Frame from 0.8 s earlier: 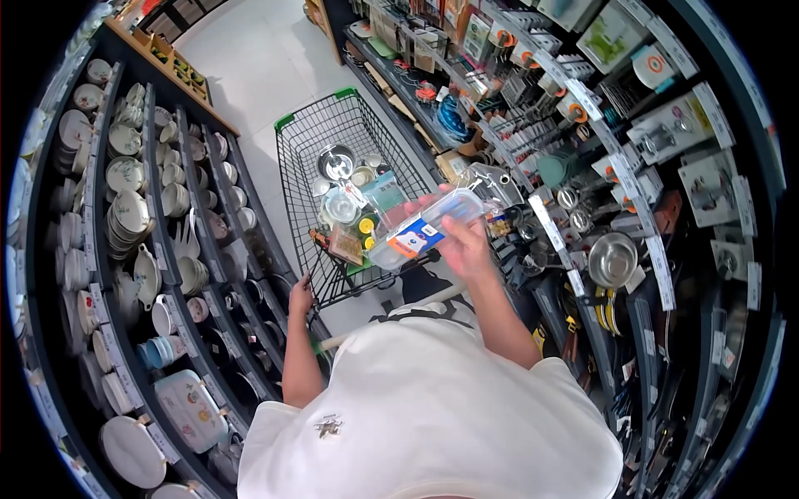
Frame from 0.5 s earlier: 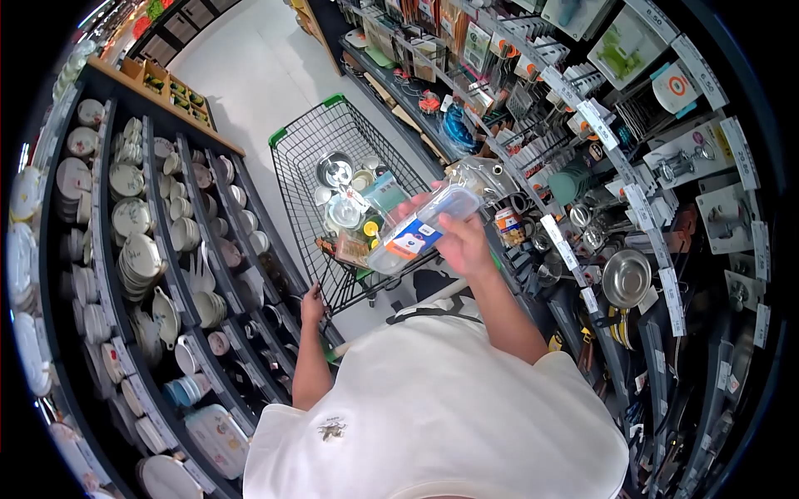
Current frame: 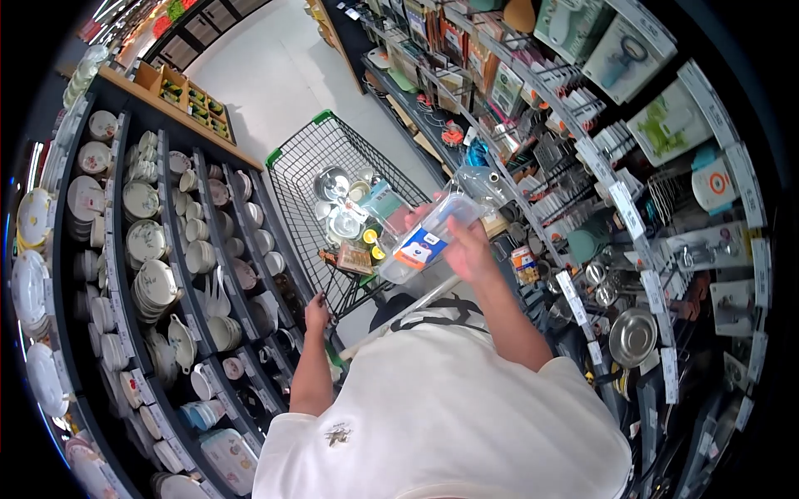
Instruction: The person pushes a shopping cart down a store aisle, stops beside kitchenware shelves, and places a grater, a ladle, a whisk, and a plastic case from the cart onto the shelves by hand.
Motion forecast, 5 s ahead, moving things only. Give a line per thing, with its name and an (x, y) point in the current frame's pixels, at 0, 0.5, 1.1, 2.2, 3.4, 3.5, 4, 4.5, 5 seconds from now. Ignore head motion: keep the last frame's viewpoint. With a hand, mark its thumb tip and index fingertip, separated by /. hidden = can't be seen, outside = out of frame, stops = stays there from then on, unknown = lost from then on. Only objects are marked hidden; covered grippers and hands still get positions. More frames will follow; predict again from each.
clear plastic case with blue and orange label: (428, 238) (395, 185) (325, 110) (292, 41) (302, 8) (303, 7) outside outside outside
wire shopping cart with green trim: (346, 215) (327, 185) (300, 143) (281, 89) (280, 52) (280, 51) (279, 45) stops
left hand: (322, 301)/(322, 292) (300, 268)/(302, 261) (273, 218)/(276, 214) (252, 140)/(255, 140) (243, 87)/(246, 87) (243, 86)/(246, 86) (243, 76)/(246, 77) stops
right hand: (451, 216)/(436, 194) (398, 157)/(391, 149) (326, 80)/(321, 86) (295, 18)/(292, 25) outside outside outside outside outside

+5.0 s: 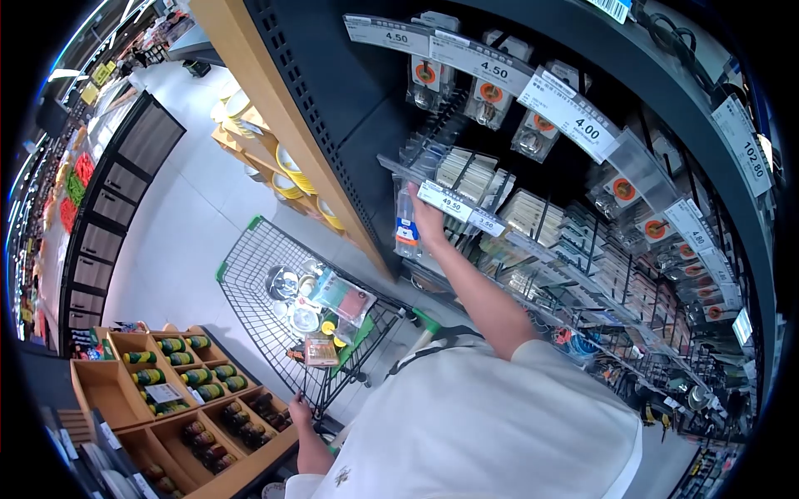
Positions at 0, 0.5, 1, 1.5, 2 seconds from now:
clear plastic case with blue and orange label: (407, 221) (403, 216) (406, 218) (405, 211) (402, 205)
right hand: (410, 186)/(408, 186) (402, 182)/(408, 179) (410, 171)/(408, 176) (413, 173)/(410, 177) (392, 260)/(408, 240)

